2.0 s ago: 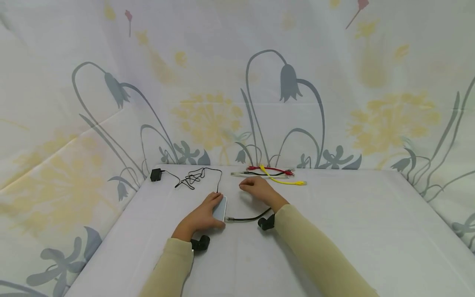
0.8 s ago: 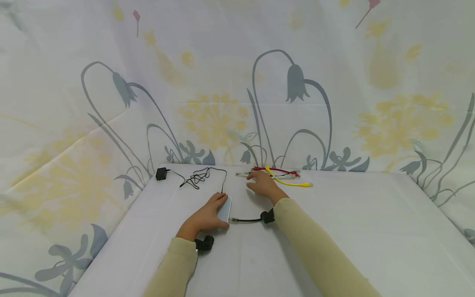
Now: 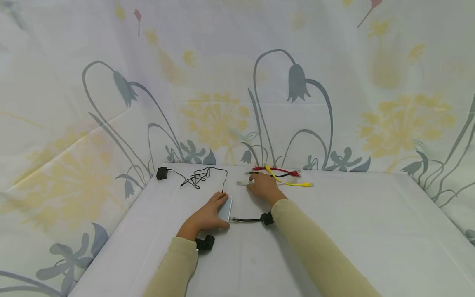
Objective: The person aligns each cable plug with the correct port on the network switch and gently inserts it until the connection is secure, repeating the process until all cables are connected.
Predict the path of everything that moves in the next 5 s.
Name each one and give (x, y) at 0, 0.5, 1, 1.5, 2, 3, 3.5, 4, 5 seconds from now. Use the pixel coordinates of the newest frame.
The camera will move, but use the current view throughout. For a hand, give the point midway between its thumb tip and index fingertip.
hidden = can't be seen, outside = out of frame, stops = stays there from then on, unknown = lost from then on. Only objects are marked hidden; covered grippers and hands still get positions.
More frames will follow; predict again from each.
white ethernet cable: (270, 182) (271, 189) (273, 191) (273, 194) (274, 198) (273, 206) (274, 209) (273, 211) (271, 213)
right hand: (250, 183) (246, 190) (246, 190) (246, 192) (245, 194) (246, 203) (246, 207) (245, 210) (243, 213)

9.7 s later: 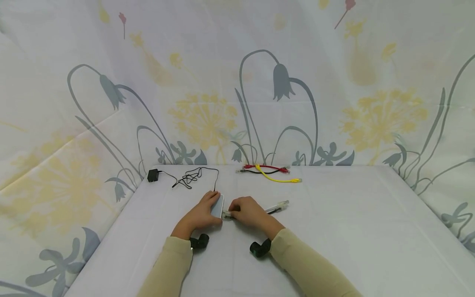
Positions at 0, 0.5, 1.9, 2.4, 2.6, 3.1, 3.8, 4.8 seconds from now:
right hand: (232, 212) (233, 208) (247, 185) (252, 180) (255, 179) (258, 178) stops

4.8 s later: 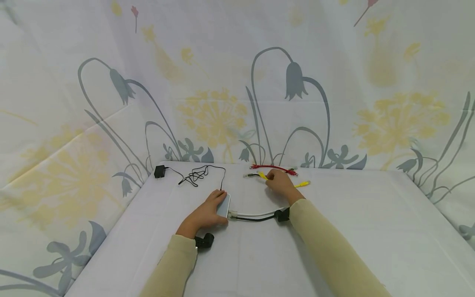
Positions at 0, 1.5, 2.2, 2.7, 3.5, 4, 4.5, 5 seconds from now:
yellow ethernet cable: (284, 185) (281, 188) (274, 193) (270, 197) (267, 200) (264, 201) (262, 204) (259, 205)
right hand: (269, 180) (263, 182) (256, 189) (253, 194) (250, 199) (247, 202) (245, 205) (243, 207)

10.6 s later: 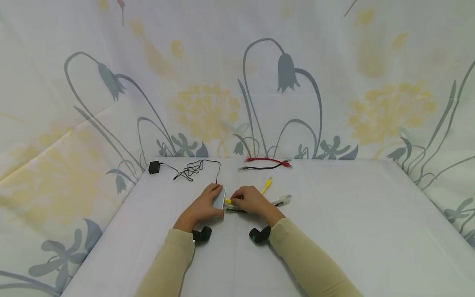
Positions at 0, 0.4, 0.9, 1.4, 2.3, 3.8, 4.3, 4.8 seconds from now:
black ethernet cable: (265, 168) (265, 168) (265, 168) (265, 168) (267, 167) (267, 172) (263, 165) (265, 157)
right hand: (233, 200) (234, 198) (237, 189) (241, 180) (247, 172) (248, 173) (248, 159) (254, 151)

